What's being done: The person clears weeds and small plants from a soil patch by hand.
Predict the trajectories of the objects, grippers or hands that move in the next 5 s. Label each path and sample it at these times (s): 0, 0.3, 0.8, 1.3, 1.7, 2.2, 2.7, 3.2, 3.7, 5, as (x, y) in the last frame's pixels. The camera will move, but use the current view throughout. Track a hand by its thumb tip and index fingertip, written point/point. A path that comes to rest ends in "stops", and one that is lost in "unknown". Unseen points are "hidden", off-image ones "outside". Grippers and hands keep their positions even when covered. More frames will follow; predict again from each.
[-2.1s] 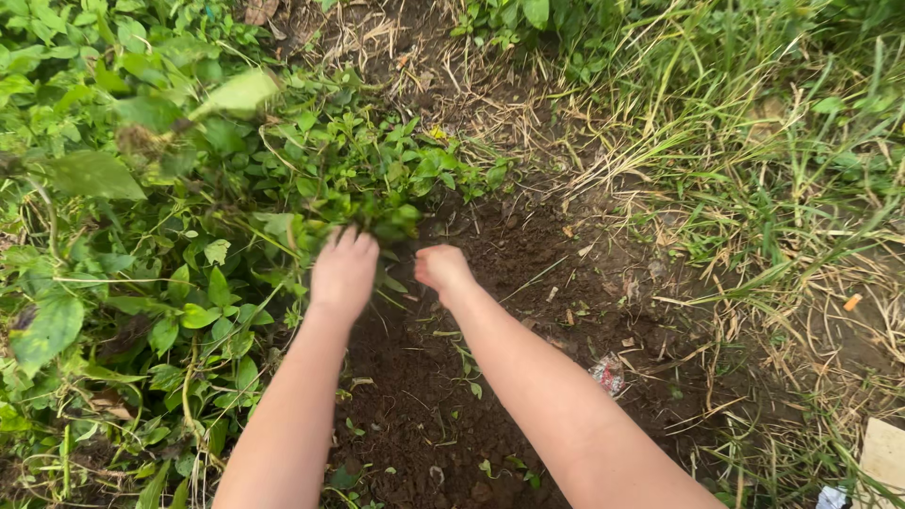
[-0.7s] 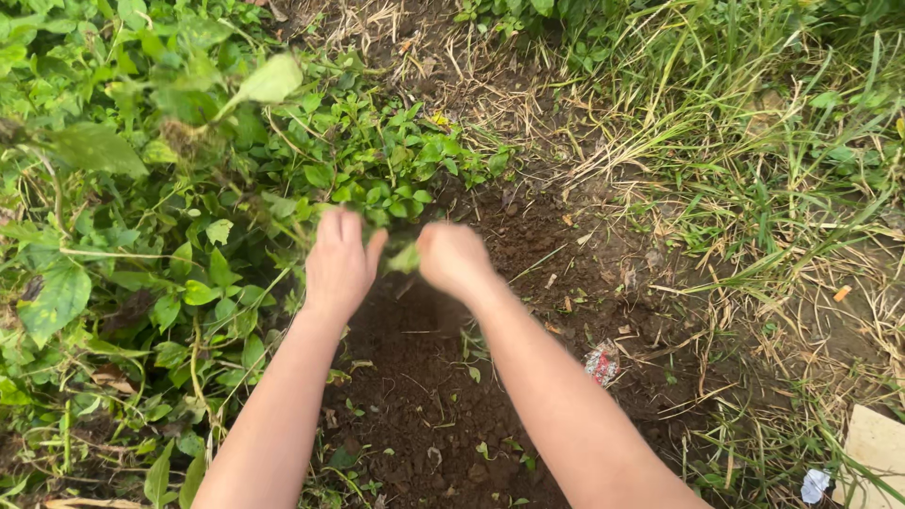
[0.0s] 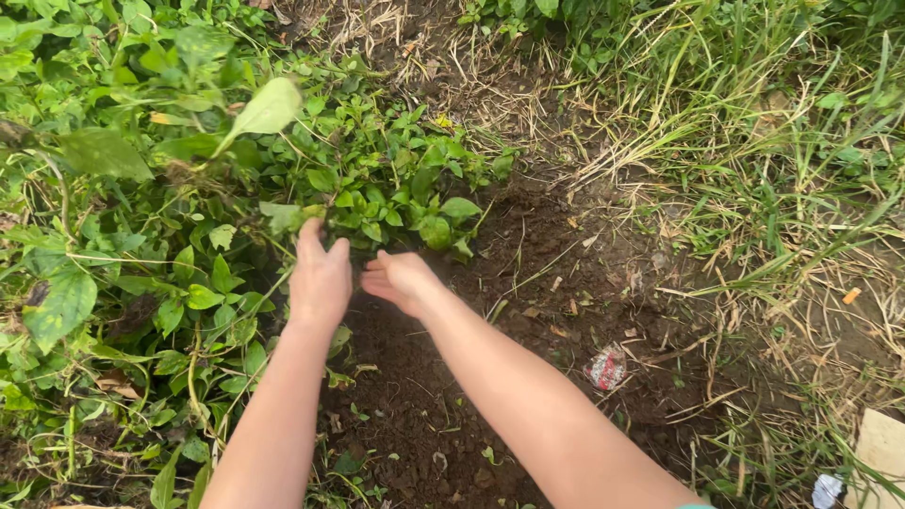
leafy green weed bunch: (361, 219) (356, 220) (349, 242) (379, 224) (371, 220) (375, 224) (375, 228) (372, 240) (383, 214) (378, 210)
left hand: (342, 258)/(341, 245) (351, 255)/(344, 243) (337, 243)/(329, 246) (394, 241)/(399, 233) (356, 252)/(351, 224) (386, 249)/(362, 250) (348, 223)/(348, 245) (364, 281)/(365, 269) (398, 224)/(392, 229) (384, 220)/(373, 219)
right hand: (380, 250)/(367, 263) (368, 241)/(351, 237) (385, 267)/(377, 269) (424, 245)/(413, 242) (384, 230)/(371, 235) (377, 227)/(369, 230) (381, 238)/(376, 244) (385, 235)/(377, 239) (385, 250)/(386, 246) (386, 244)/(387, 252)

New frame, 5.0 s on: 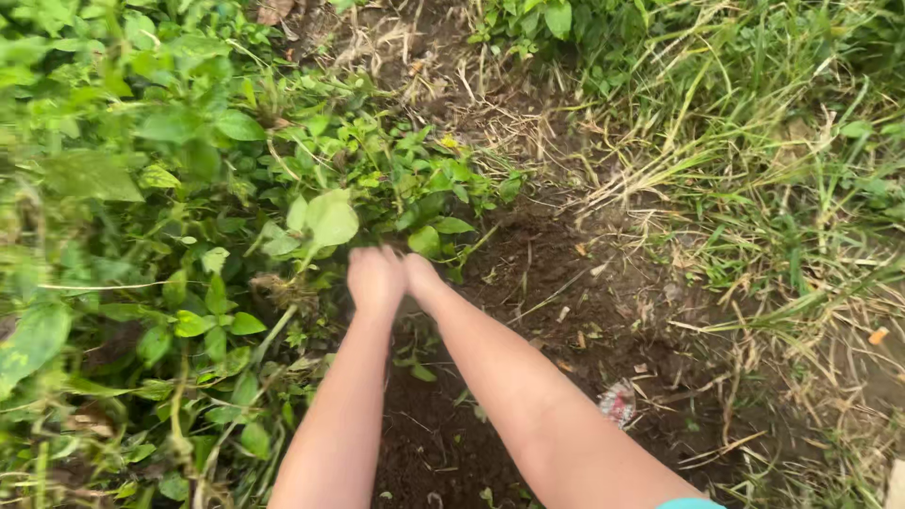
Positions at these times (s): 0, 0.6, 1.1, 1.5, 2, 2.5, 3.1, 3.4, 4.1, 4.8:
leafy green weed bunch: (385, 243) (384, 246) (381, 249) (367, 267) (406, 275) (473, 328) (490, 364) (500, 373) (501, 383) (505, 381)
left hand: (391, 248)/(379, 246) (380, 255)/(385, 253) (384, 260)/(387, 260) (374, 275)/(378, 273) (388, 260)/(389, 264) (405, 302)/(367, 280) (463, 338)/(429, 282) (473, 354)/(441, 317) (465, 370)/(440, 336) (464, 375)/(446, 345)
right hand: (392, 270)/(392, 278) (391, 267)/(392, 270) (388, 275)/(393, 279) (367, 293)/(371, 293) (418, 313)/(427, 256) (484, 341)/(490, 236) (521, 368)/(504, 258) (535, 370)/(501, 288) (568, 358)/(523, 295) (564, 356)/(530, 295)

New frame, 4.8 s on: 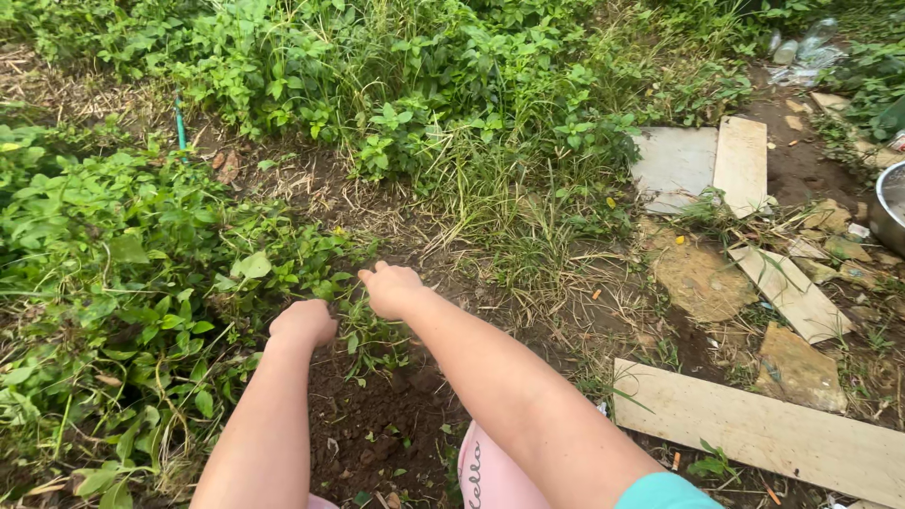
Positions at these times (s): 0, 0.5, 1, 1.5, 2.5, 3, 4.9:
leafy green weed bunch: (361, 332) (358, 326) (364, 333) (360, 337) (340, 328) (344, 335) outside
left hand: (330, 323)/(324, 315) (319, 324)/(316, 318) (322, 307)/(322, 297) (314, 336)/(317, 325) (326, 343)/(318, 332) (328, 352)/(311, 330) outside
right hand: (378, 297)/(361, 272) (385, 296)/(367, 267) (379, 302)/(364, 259) (362, 321)/(346, 276) (349, 354)/(359, 311) (370, 349)/(363, 330) outside

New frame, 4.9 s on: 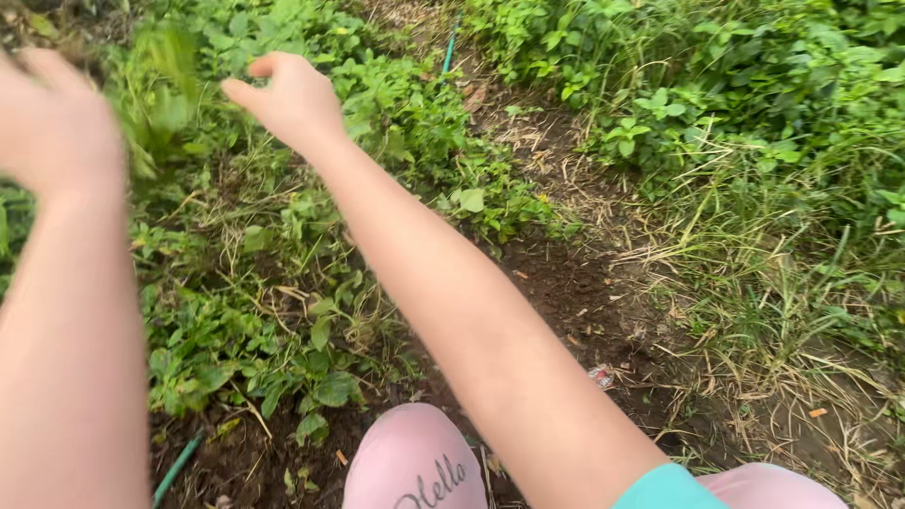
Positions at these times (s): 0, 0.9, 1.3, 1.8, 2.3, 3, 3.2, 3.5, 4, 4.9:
bunch of thin plant stems: hidden hidden (511, 326) (477, 312) (535, 297) (499, 326) (507, 310) (497, 327) (519, 292) (512, 273)
left hand: (55, 61)/(26, 60) (525, 311)/(523, 303) (475, 298)/(475, 295) (440, 310)/(437, 303) (423, 309)/(420, 301) (479, 317)/(483, 310) (472, 314)/(475, 305) (475, 317)/(479, 304) (465, 313)/(467, 303) (444, 310)/(450, 304)
right hand: (220, 94)/(256, 74) (580, 322)/(579, 318) (539, 341)/(541, 332) (500, 339)/(488, 323) (514, 317)/(513, 312) (513, 334)/(514, 333) (514, 336)/(511, 326) (511, 336)/(507, 333) (525, 321)/(524, 321) (529, 280)/(534, 279)

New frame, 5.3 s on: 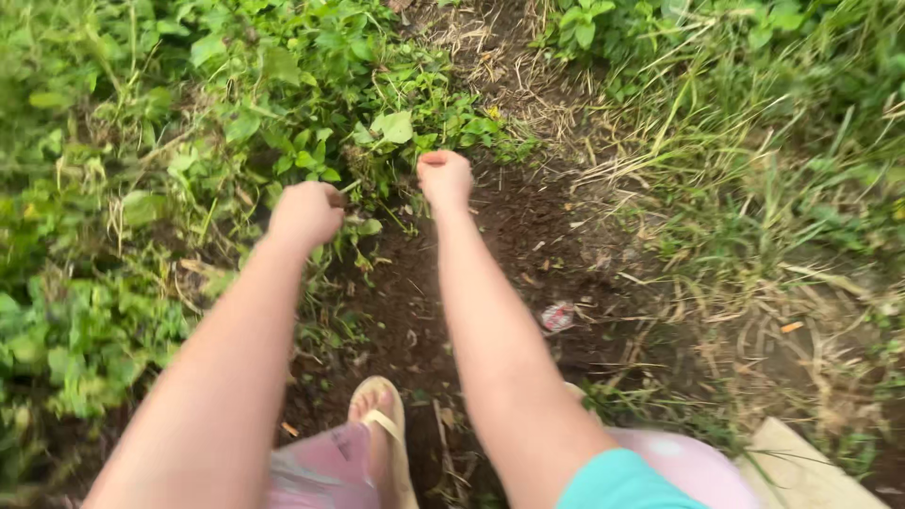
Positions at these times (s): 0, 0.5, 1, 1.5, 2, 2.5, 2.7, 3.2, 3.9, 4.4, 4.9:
broad-leaved weed sprig: hidden (362, 230) (362, 230) (274, 65) hidden hidden hidden hidden hidden hidden hidden
small weed with muddy roots: hidden hidden hidden hidden hidden (358, 327) (354, 311) (371, 236) (216, 137) hidden hidden
small green leafy seedling: hidden hidden hidden hidden hidden hidden hidden hidden hidden (349, 238) (361, 210)
left hand: (335, 213)/(340, 201) (364, 241)/(363, 231) (348, 264)/(350, 257) (261, 281)/(281, 274) (313, 286)/(333, 279) (268, 308)/(270, 303) (271, 311)/(272, 313) (299, 284)/(303, 275) (356, 282)/(351, 294) (338, 257)/(337, 267) (342, 247)/(344, 260)
right hand: (420, 166)/(421, 158) (415, 236)/(420, 227) (392, 248)/(392, 245) (253, 118)/(251, 110) (319, 230)/(324, 240) (366, 331)/(361, 328) (360, 299)/(361, 297) (383, 236)/(389, 231) (243, 140)/(246, 127) (355, 262)/(354, 255) (377, 220)/(379, 216)

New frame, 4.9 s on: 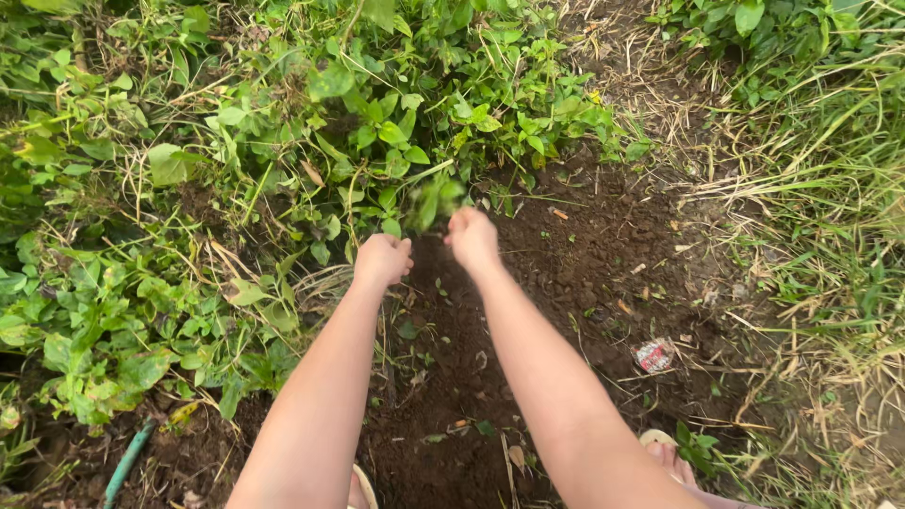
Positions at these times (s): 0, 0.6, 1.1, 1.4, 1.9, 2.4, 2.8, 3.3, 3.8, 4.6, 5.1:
small green leafy seedling: (436, 199) (399, 121) outside hidden hidden hidden hidden hidden hidden hidden hidden
long yellow-green vine: hidden hidden hidden hidden (277, 283) (202, 201) (240, 222) stops
left hand: (409, 240)/(408, 255) (419, 218)/(412, 197) (21, 58)/outside (405, 268)/(419, 239) (341, 316)/(357, 315) (6, 211)/outside (302, 254)/(301, 243) (342, 310)/(337, 308) (62, 137)/(52, 150) (368, 343)/(368, 344) (342, 294)/(343, 287)
right hand: (454, 215)/(454, 209) (411, 158)/(399, 159) (429, 197)/(434, 191) (430, 226)/(427, 222) (412, 247)/(415, 243) (381, 248)/(383, 247) (391, 257)/(396, 255) (399, 280)/(406, 275) (392, 288)/(394, 280) (414, 344)/(411, 341) (389, 296)/(387, 292)

